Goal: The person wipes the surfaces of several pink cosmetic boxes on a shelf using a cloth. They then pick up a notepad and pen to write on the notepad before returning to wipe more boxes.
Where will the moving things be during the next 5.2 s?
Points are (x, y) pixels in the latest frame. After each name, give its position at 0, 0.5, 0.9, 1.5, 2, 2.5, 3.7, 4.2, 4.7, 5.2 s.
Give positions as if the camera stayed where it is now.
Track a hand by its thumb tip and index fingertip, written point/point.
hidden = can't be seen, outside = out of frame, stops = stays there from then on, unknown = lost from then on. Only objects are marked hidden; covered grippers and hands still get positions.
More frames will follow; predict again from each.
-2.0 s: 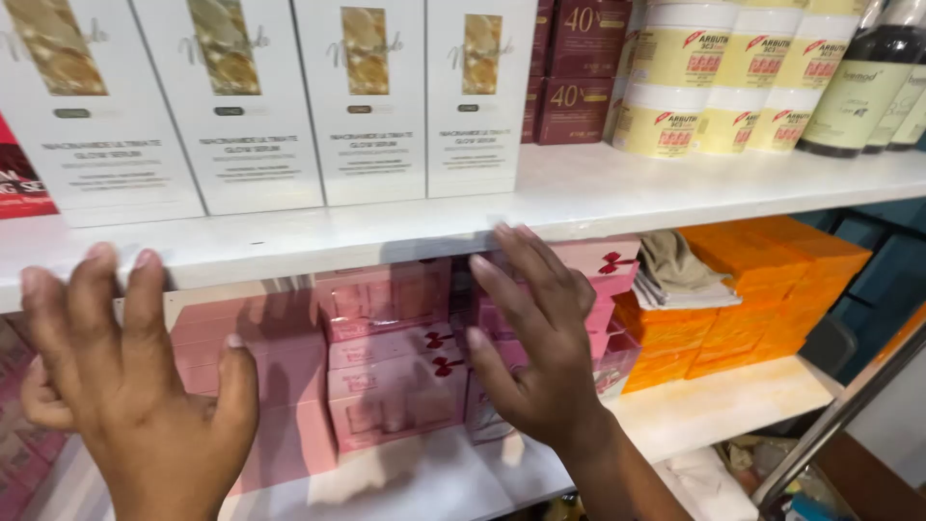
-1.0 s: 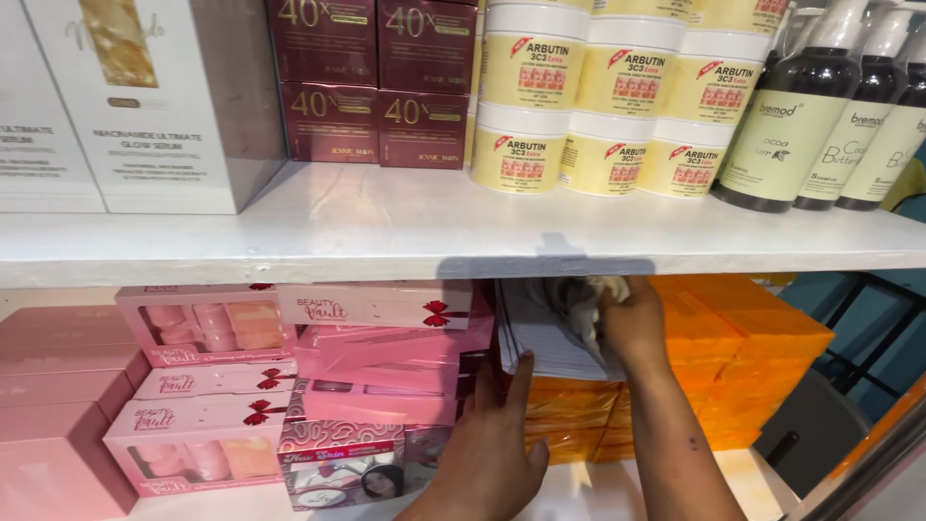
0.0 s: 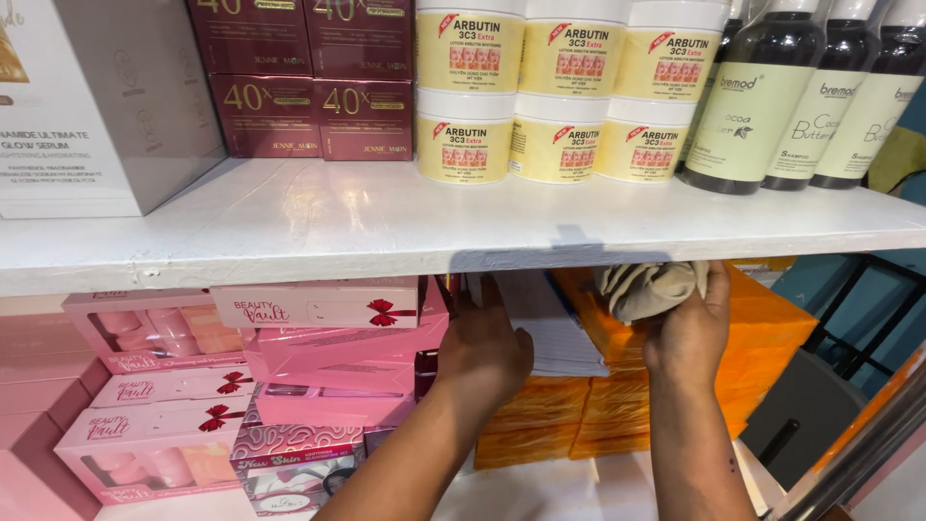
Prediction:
grey cleaning cloth: (647, 289) (632, 296) (630, 296) (643, 308) (375, 475) outside outside outside outside outside
pink cosmetic box: (26, 470) (26, 470) (26, 470) (26, 470) (26, 470) (26, 470) outside outside outside outside
pink cosmetic box: (29, 397) (29, 397) (29, 397) (29, 397) (29, 397) (29, 397) outside outside (165, 474) (201, 454)
left hand: (522, 332)/(483, 276) (523, 273)/(509, 240) (496, 315)/(489, 299) (516, 332)/(511, 301) (348, 516)/(361, 402) outside/(61, 470) outside outside outside/(43, 470) outside/(41, 450)
right hand: (684, 267)/(699, 243) (660, 273)/(668, 250) (653, 277)/(659, 256) (682, 299)/(693, 267) (482, 472)/(487, 384) outside/(196, 492) outside outside outside/(219, 471) outside/(289, 470)

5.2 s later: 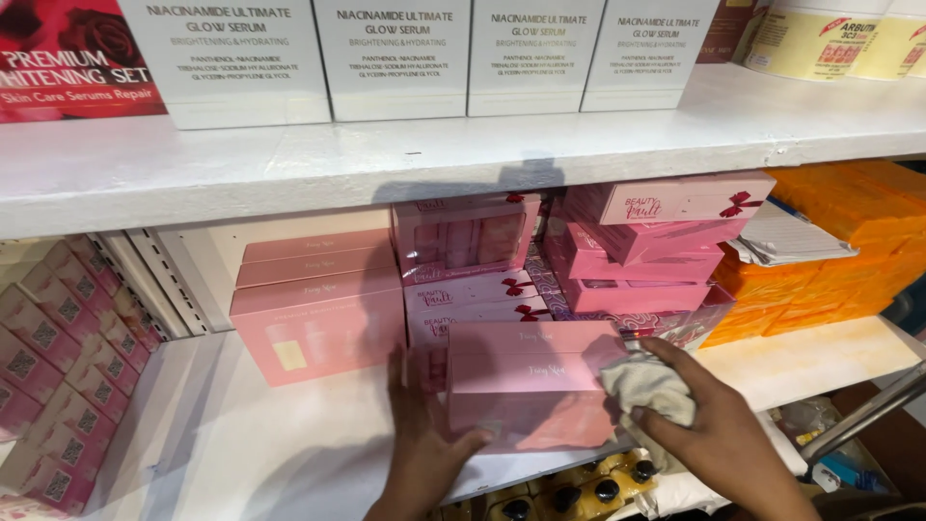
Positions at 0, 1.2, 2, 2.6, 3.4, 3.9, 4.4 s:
grey cleaning cloth: (647, 395) (517, 365) (544, 360) (608, 340) (600, 342) (615, 339) (724, 343)
pink cosmetic box: (531, 342) (497, 350) stops
pair of pink cosmetic boxes: (318, 316) (327, 330) (289, 380) (429, 271) (439, 257) stops
pink cosmetic box: (315, 246) (315, 246) (315, 246) (315, 246) (315, 246) (268, 315) (428, 327)
left hand: (494, 438)/(422, 341) (304, 373)/(257, 305) (282, 445)/(196, 389) (399, 342)/(315, 238) (358, 269)/(254, 251) (260, 346)/(185, 345) (392, 378)/(328, 346)
right hand: (640, 423)/(641, 344) (502, 401)/(516, 326) (535, 381)/(549, 316) (594, 352)/(629, 300) (584, 354)/(619, 304) (605, 351)/(631, 303) (762, 366)/(761, 321)

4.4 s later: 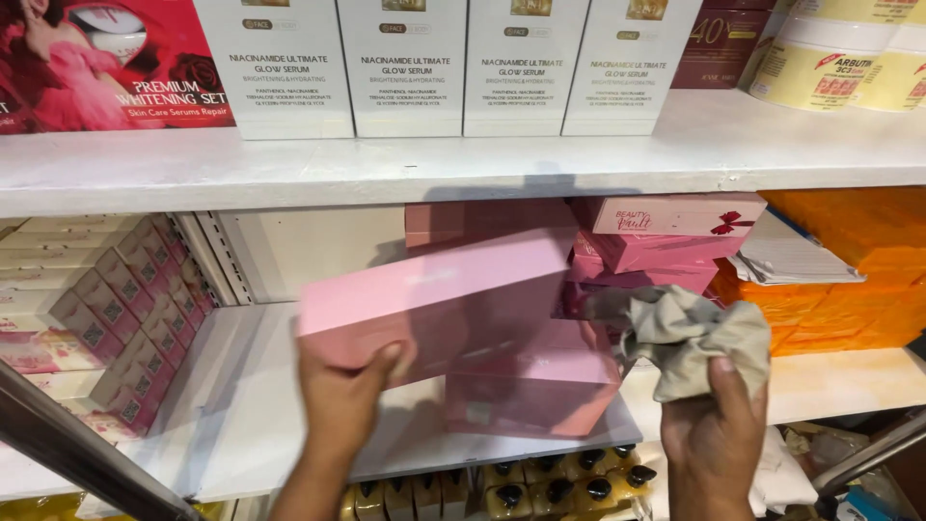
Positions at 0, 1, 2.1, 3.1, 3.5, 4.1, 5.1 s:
grey cleaning cloth: (692, 340) (440, 422) (199, 338) (314, 385) (395, 413) (695, 387) (471, 300)
pink cosmetic box: (434, 307) (566, 269) (566, 269) (566, 269) (566, 269) (550, 264) (409, 319)
left hand: (396, 343)/(346, 312) (286, 327)/(263, 270) (250, 447)/(262, 390) (239, 425)/(250, 366) (333, 411)/(340, 368) (487, 297)/(454, 253) (287, 317)/(361, 298)
right hand: (720, 362)/(730, 323) (433, 479)/(469, 385) (257, 318)/(286, 281) (304, 420)/(313, 369) (372, 465)/(377, 421) (716, 425)/(764, 386) (428, 341)/(454, 259)

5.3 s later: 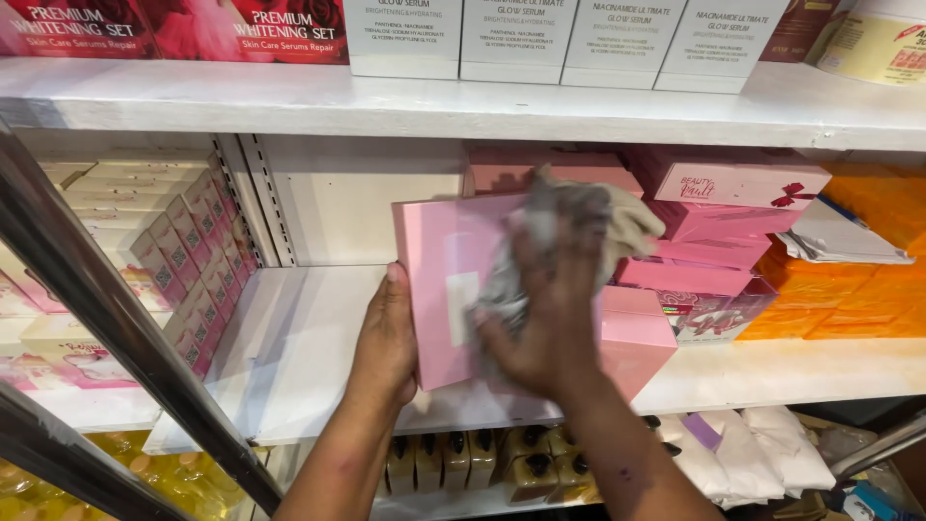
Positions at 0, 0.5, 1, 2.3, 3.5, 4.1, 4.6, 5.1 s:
grey cleaning cloth: (564, 239) (526, 248) (476, 259) (578, 287) (497, 366) (547, 365) (655, 313) (486, 311)
pink cosmetic box: (470, 289) (432, 290) (404, 279) (469, 316) (431, 272) (475, 270) (478, 281) (565, 304)
left hand: (390, 267)/(430, 259) (335, 273)/(392, 264) (322, 276)/(382, 257) (356, 347)/(452, 304) (324, 343)/(393, 290) (351, 350)/(422, 272) (354, 298)/(413, 278) (427, 316)/(450, 295)
right hand: (484, 298)/(530, 208) (481, 280)/(511, 200) (418, 350)/(421, 278) (538, 324)/(570, 228) (471, 388)/(530, 329) (486, 407)/(560, 308) (619, 314)/(679, 265) (413, 398)/(403, 317)

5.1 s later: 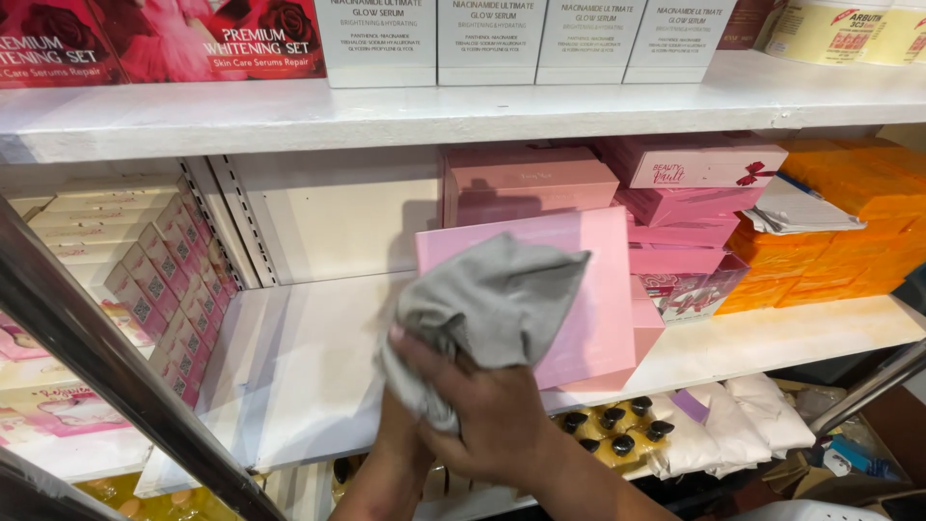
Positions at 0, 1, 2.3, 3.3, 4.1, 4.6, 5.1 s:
grey cleaning cloth: (485, 311) (602, 303) (602, 303) (602, 303) (581, 294) (519, 297) (580, 315)
pink cosmetic box: (641, 340) (641, 340) (641, 340) (641, 340) (555, 333) (642, 329) (524, 370)
pink cosmetic box: (557, 297) (357, 317) (334, 262) (326, 246) stops
left hand: (423, 322)/(443, 299) (295, 355)/(282, 332) (389, 286)/(338, 227) (360, 273)/(330, 218) (534, 355)/(495, 295) (509, 340)/(508, 320) (483, 401)/(474, 357)
right hand: (421, 407)/(405, 326) (443, 367)/(442, 305) (401, 408)/(404, 361) (397, 408)/(398, 357) (568, 303)/(595, 260) (504, 336)/(521, 280) (581, 361)/(591, 297)

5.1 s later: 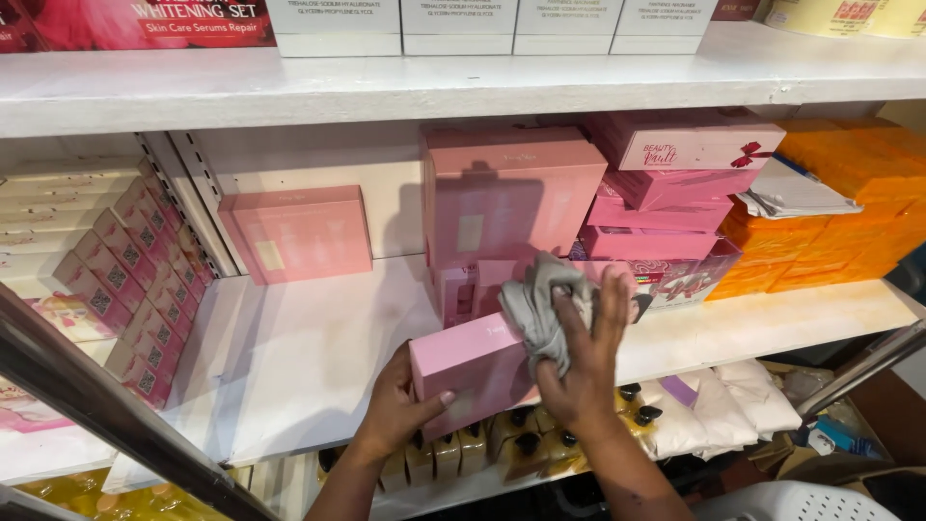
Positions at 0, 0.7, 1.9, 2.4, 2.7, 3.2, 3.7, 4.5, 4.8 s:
grey cleaning cloth: (547, 307) (393, 304) (487, 263) (472, 297) (336, 355) (351, 320) (287, 375) (386, 354) (502, 304)
pink cosmetic box: (477, 369) (337, 381) (368, 272) (397, 247) (295, 229) (313, 292) (383, 263) (362, 272) (364, 291)
left hand: (451, 395)/(443, 348) (221, 370)/(300, 351) (188, 246)/(302, 235) (304, 269)/(273, 221) (244, 310)/(301, 235) (182, 327)/(287, 259) (192, 316)/(309, 254) (192, 312)/(297, 253) (205, 308)/(288, 255)
right hand: (549, 354)/(558, 288) (393, 357)/(390, 276) (439, 332)/(445, 249) (445, 327)/(495, 256) (344, 404)/(322, 348) (400, 372)/(383, 278) (265, 511)/(246, 406) (367, 450)/(355, 385) (495, 316)/(526, 214)

